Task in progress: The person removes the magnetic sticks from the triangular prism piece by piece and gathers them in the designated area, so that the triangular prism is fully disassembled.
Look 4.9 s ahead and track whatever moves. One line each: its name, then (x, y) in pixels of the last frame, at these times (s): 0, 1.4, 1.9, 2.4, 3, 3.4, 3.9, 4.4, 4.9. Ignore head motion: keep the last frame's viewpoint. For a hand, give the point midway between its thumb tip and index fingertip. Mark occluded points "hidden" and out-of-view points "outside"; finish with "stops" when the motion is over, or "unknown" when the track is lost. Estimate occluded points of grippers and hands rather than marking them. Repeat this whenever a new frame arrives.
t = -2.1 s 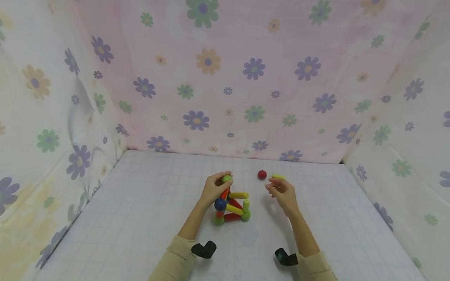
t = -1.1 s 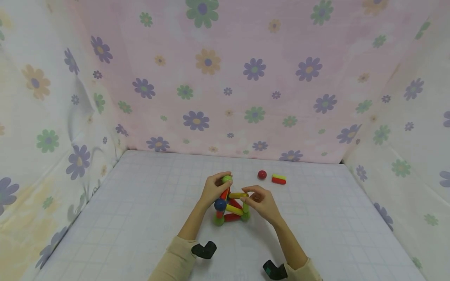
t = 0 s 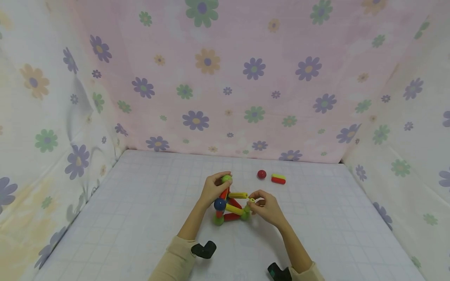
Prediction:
magnetic stick-and-ball prism structure: (230, 207) (226, 202) (226, 201) (227, 201) (224, 193) (221, 189) (217, 184) stops
short lime-green magnetic stick: (250, 204) (253, 200) (253, 198) (253, 198) (250, 199) (246, 200) (239, 201) (235, 201) (235, 200)
long yellow magnetic stick: (238, 195) (233, 189) (232, 187) (232, 186) (231, 182) (232, 181) (229, 181) stops
green magnetic ball: (227, 180) (219, 177) (217, 177) (217, 177) (220, 170) (223, 166) (226, 163) stops
left hand: (235, 178) (225, 176) (217, 192) (224, 207) (222, 202) (216, 199) (225, 200) (231, 199) (231, 201)
right hand: (252, 202) (257, 201) (257, 199) (257, 198) (255, 201) (251, 202) (244, 203) stops

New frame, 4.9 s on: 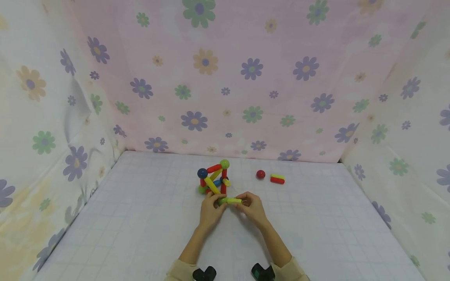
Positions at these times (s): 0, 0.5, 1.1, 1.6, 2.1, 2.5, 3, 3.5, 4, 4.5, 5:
short lime-green magnetic stick: (234, 201) (234, 201) (251, 198) (270, 194) (275, 188) (277, 186) stops
right hand: (240, 203) (240, 202) (257, 199) (278, 193) (284, 189) (286, 187) (286, 186) (288, 185) (285, 186) (260, 188) (235, 189)

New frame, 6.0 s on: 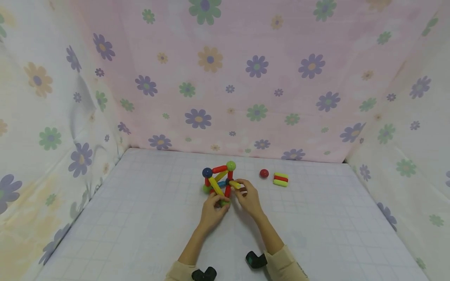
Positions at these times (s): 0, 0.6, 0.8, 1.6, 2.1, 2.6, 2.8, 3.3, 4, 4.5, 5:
long yellow magnetic stick: (235, 184) (240, 186) (242, 186) (240, 192) (238, 196) (239, 196) (239, 196) (239, 196) (239, 196) (240, 196) (248, 194)
green magnetic ball: (231, 165) (233, 166) (235, 167) (230, 175) (224, 178) stops
left hand: (233, 205) (230, 201) (225, 199) (224, 194) stops
right hand: (237, 186) (242, 186) (244, 187) (244, 195) (242, 198) (243, 198) (243, 197) (244, 198) (244, 198) (245, 198) (255, 195)

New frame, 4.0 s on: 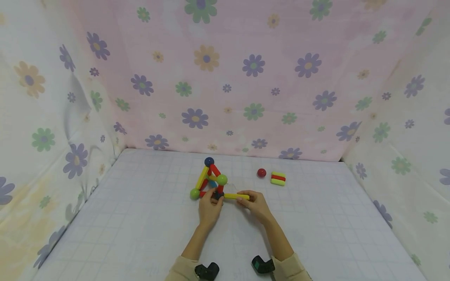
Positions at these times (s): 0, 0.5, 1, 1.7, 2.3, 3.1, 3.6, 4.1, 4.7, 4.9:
long yellow magnetic stick: (237, 196) (238, 196) (246, 194) (284, 183) (301, 182) (298, 182) stops
right hand: (242, 198) (243, 198) (252, 194) (291, 184) (310, 181) (311, 182) (310, 183) (304, 177) (290, 178) (290, 180)

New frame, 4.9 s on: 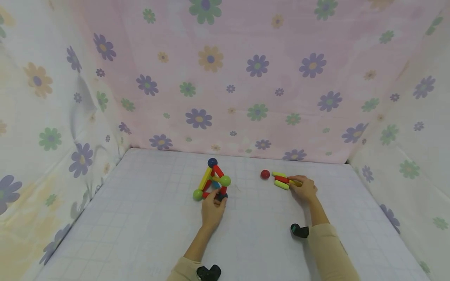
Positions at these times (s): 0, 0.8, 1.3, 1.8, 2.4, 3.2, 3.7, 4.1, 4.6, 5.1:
long yellow magnetic stick: (300, 183) (303, 186) (311, 189) (316, 191) stops
green magnetic ball: (226, 181) (226, 181) (226, 181) (226, 182) (228, 185) (231, 190) stops
left hand: (227, 195) (227, 195) (227, 195) (228, 196) (230, 198) (233, 199) (232, 191) stops
right hand: (294, 181) (298, 185) (306, 186) (304, 180) (259, 182) (233, 191) stops

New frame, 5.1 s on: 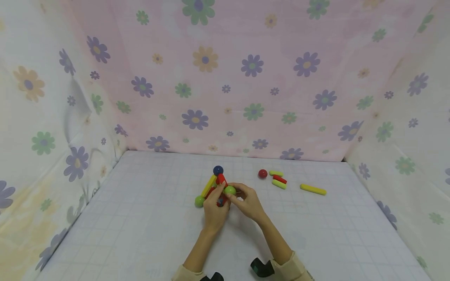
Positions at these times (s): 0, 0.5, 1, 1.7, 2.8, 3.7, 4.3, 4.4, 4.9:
magnetic stick-and-ball prism structure: (214, 190) (214, 190) (214, 191) (215, 191) (215, 192) (215, 192) (217, 194) (218, 196) (221, 201)
green magnetic ball: (230, 191) (232, 191) (241, 187) (259, 182) stops
left hand: (231, 190) (232, 190) (229, 191) (206, 198) (205, 200) (205, 199) (211, 205) (212, 207) (211, 199)
right hand: (232, 191) (234, 191) (244, 186) (263, 182) (266, 182) (251, 184) (231, 186) stops

